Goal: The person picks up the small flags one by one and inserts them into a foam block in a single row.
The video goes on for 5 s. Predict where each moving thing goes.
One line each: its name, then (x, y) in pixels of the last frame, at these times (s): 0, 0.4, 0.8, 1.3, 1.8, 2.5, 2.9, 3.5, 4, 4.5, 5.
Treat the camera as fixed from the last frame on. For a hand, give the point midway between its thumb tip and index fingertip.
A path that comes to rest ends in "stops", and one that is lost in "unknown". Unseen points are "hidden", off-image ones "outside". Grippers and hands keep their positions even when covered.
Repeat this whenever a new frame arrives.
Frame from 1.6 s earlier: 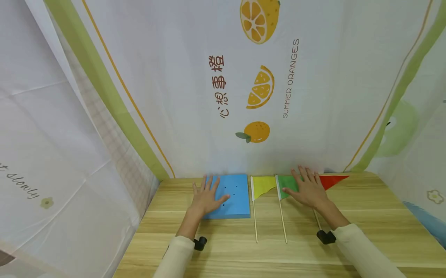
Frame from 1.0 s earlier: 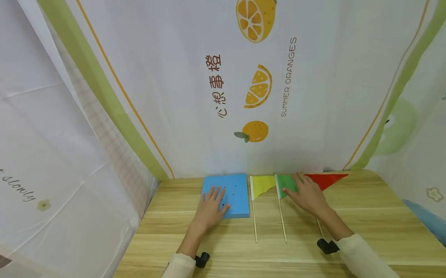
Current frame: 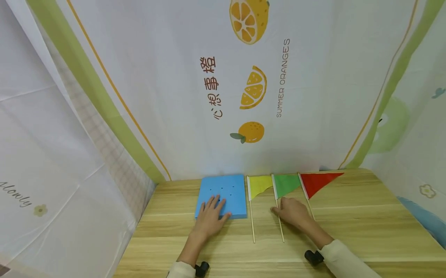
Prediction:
green pennant flag: (283, 185) (282, 184) (283, 185) (284, 185) (281, 179) (270, 159) (266, 151) (257, 144) (247, 138) (237, 136) (229, 137)
right hand: (275, 213) (279, 214) (280, 216) (280, 215) (277, 207) (269, 196) (263, 191) (253, 183) (241, 176) (230, 173) (223, 171)

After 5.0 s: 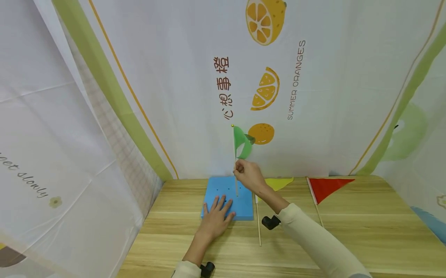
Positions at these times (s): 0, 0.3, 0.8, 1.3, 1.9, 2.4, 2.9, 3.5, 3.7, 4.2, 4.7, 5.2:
green pennant flag: (239, 137) (234, 139) (228, 142) (222, 145) (220, 147) (222, 147) (220, 150) (216, 151) (217, 151) (217, 157) stops
right hand: (231, 172) (225, 170) (219, 171) (213, 172) (210, 173) (211, 173) (210, 175) (209, 176) (209, 176) (218, 174) (233, 178) (248, 177)

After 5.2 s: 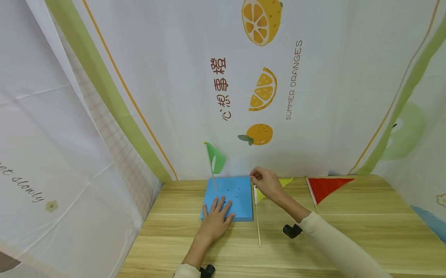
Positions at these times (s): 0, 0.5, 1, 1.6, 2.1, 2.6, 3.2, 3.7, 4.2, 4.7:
right hand: (247, 178) (266, 180) (285, 184) (304, 192) (316, 210) (317, 218) (318, 220) (321, 222) (321, 221) (320, 217)

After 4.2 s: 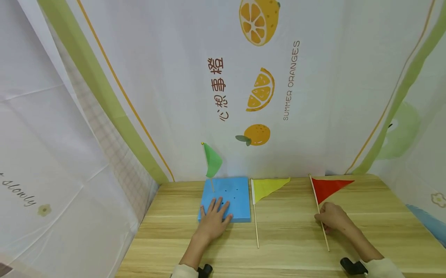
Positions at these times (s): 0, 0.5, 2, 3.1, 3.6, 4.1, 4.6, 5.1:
red pennant flag: (324, 188) (325, 185) (323, 162) (313, 150) (306, 154) (299, 153) (295, 150) (288, 147)
right hand: (319, 221) (318, 216) (314, 203) (299, 192) (292, 188) (286, 185) (279, 182) (273, 180)

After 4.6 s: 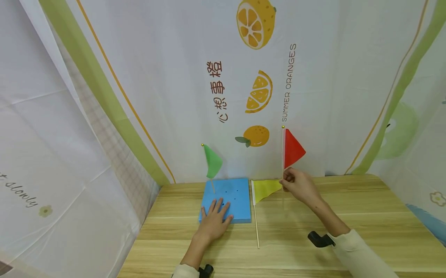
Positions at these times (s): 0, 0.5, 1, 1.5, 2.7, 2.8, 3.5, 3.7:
red pennant flag: (292, 150) (285, 147) (275, 143) (265, 140) (255, 145) (254, 144) (244, 143) (242, 144)
right hand: (279, 182) (273, 181) (267, 179) (260, 178) (243, 177) (242, 176) (234, 173) (232, 172)

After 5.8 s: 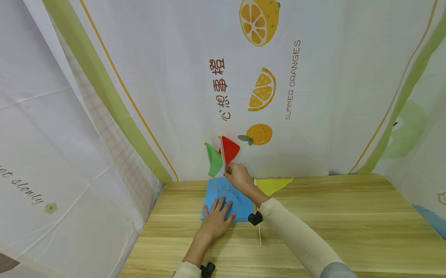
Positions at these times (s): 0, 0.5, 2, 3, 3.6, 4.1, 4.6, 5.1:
right hand: (222, 174) (221, 175) (225, 177) (245, 188) (256, 197) (257, 208) (255, 213) (259, 216)

